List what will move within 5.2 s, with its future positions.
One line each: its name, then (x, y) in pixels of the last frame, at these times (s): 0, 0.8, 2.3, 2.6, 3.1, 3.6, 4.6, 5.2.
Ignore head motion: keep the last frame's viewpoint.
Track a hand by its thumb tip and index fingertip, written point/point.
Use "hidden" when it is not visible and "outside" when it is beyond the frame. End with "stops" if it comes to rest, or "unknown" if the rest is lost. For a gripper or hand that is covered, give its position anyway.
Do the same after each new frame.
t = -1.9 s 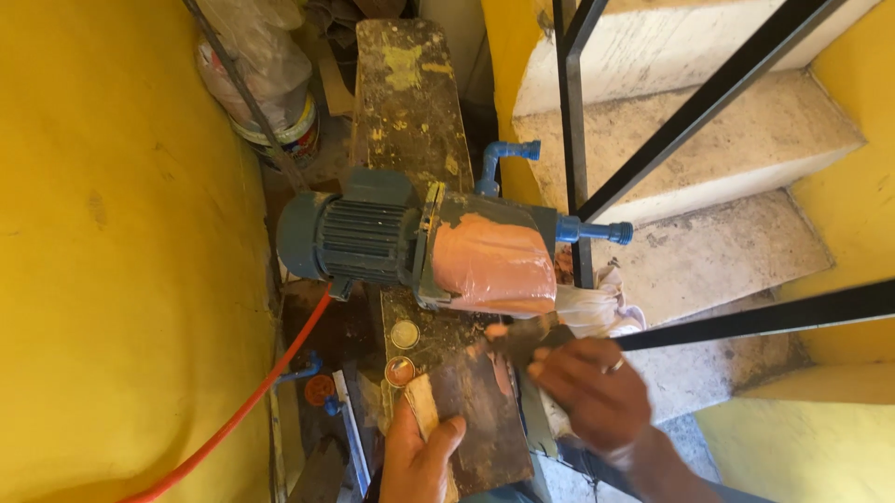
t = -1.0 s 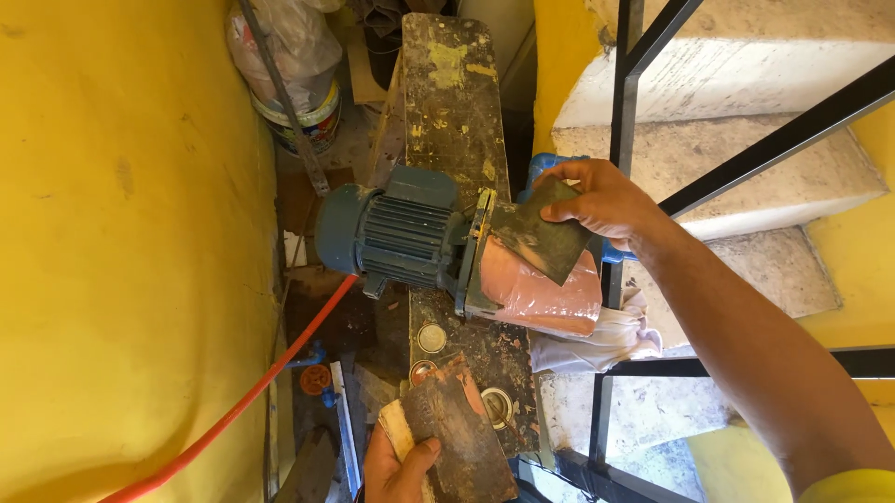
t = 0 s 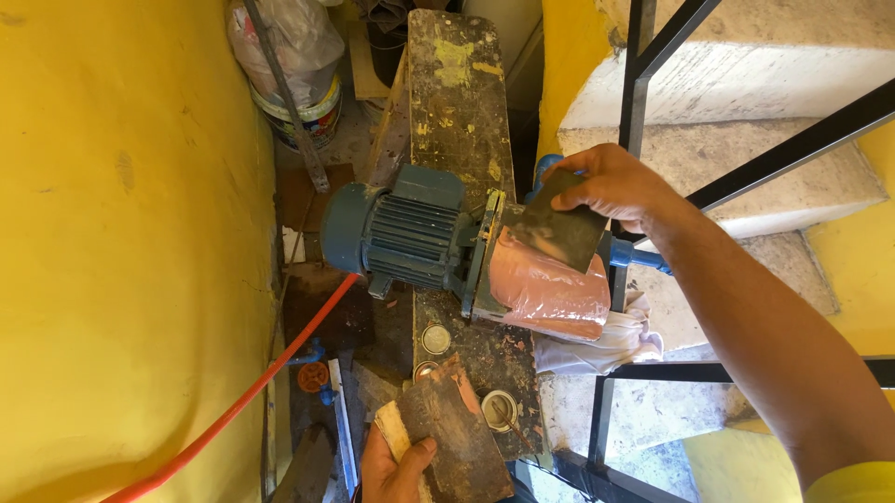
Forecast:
wide putty scraper with wooden grip: (446, 436) (444, 434) (420, 424) (380, 454) (378, 471) (383, 467) (388, 463) (393, 459)
dark flat metal spreader blade: (558, 222) (550, 218) (652, 245) (568, 213) (548, 213) (555, 218) (552, 216) (595, 210)
left hand: (425, 447)/(410, 394) (424, 445)/(408, 397) (395, 427)/(399, 377) (361, 476)/(356, 425) (359, 497)/(347, 455) (364, 489)/(355, 449) (369, 483)/(361, 446) (372, 480)/(365, 441)
right hand: (559, 202)/(547, 179) (545, 203)/(534, 182) (677, 271)/(681, 253) (590, 236)/(562, 224) (576, 237)/(540, 233) (589, 243)/(547, 236) (575, 259)/(546, 242) (620, 238)/(586, 227)

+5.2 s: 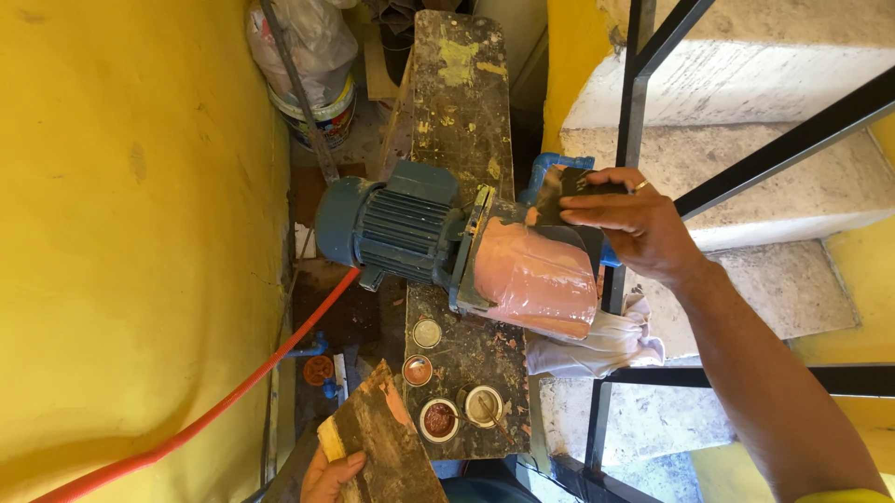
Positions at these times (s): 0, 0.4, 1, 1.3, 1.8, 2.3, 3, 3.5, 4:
wide putty scraper with wooden grip: (378, 442) (384, 441) (386, 438) (389, 439) (388, 441) (392, 438) (478, 415) (486, 420) (445, 409)
dark flat metal spreader blade: (575, 198) (537, 202) (546, 213) (575, 209) (540, 207) (562, 214) (559, 384) (601, 401) (585, 418)
left hand: (356, 459)/(353, 423) (361, 457)/(358, 419) (364, 454)/(360, 414) (365, 452)/(360, 412) (363, 456)/(357, 417) (367, 451)/(362, 414) (449, 412)/(466, 371) (463, 414)/(483, 367) (423, 403)/(440, 352)
right hand: (601, 227)/(565, 215) (542, 246)/(526, 224) (561, 254)/(532, 242) (585, 249)/(559, 242) (534, 252)/(523, 232) (571, 259)/(547, 245) (545, 432)/(537, 417) (637, 386)/(621, 360) (601, 411)/(596, 389)

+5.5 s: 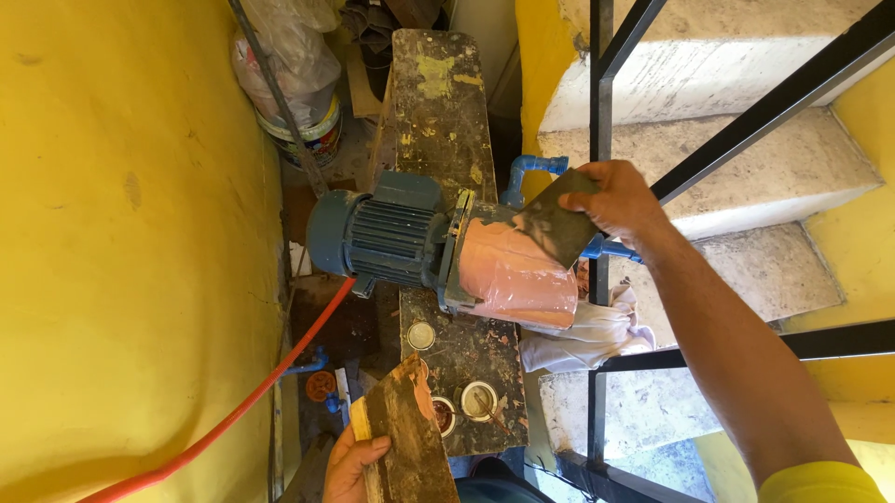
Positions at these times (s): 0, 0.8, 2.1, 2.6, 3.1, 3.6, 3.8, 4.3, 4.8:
wide putty scraper with wooden grip: (403, 436) (460, 411) (412, 421) (424, 419) (483, 428) (478, 390) (496, 401) (507, 421) (509, 434)
dark flat metal spreader blade: (562, 218) (547, 361) (568, 222) (583, 226) (541, 375) (624, 378) (587, 426) (585, 415) (632, 400)
left hand: (381, 440)/(383, 405) (436, 406)/(445, 363) (389, 419)/(399, 381) (400, 414)/(412, 376) (463, 407)/(483, 371) (452, 388)/(462, 349) (476, 397)/(478, 357) (483, 415)/(489, 369) (485, 427)/(489, 381)
right hand: (563, 202)/(568, 184) (549, 340)/(535, 316) (573, 209)/(582, 189) (592, 207)/(594, 185) (541, 352)/(527, 325) (650, 403)/(676, 404) (594, 472)/(612, 474) (585, 456)/(587, 444) (659, 379)/(637, 334)

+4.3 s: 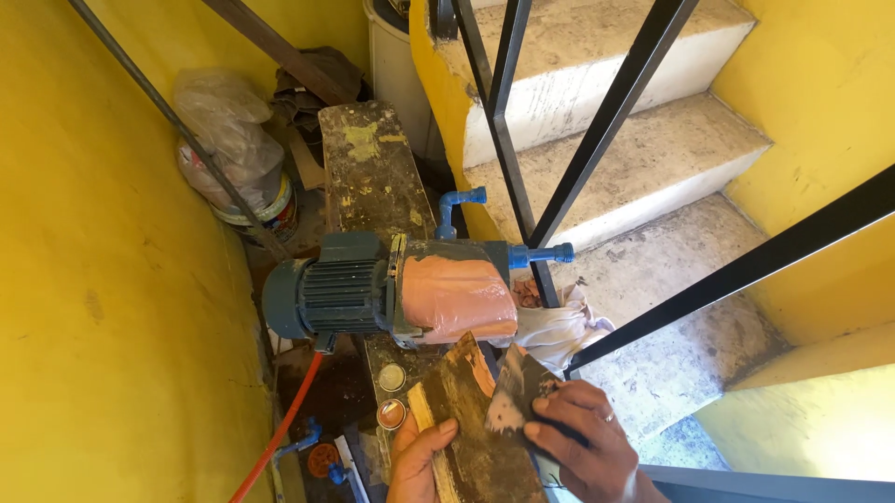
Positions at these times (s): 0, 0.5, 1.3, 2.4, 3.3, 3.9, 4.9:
wide putty scraper with wooden grip: (473, 425) (483, 438) (474, 432) (493, 409) (473, 391) (419, 389) (424, 401)
dark flat metal spreader blade: (527, 397) (560, 371) (524, 397) (558, 387) (550, 401) (543, 411) (534, 403)
left hand: (447, 425)/(449, 381) (457, 437)/(457, 394) (461, 425)/(463, 384) (475, 411)/(434, 355) (463, 390)/(434, 348) (422, 403)/(384, 357) (424, 426)/(377, 400)
right hand: (536, 435)/(531, 422) (573, 346)/(554, 312) (516, 378)/(516, 349) (574, 412)/(560, 376) (534, 381)/(515, 378) (564, 393)/(566, 381) (557, 386)/(558, 375)

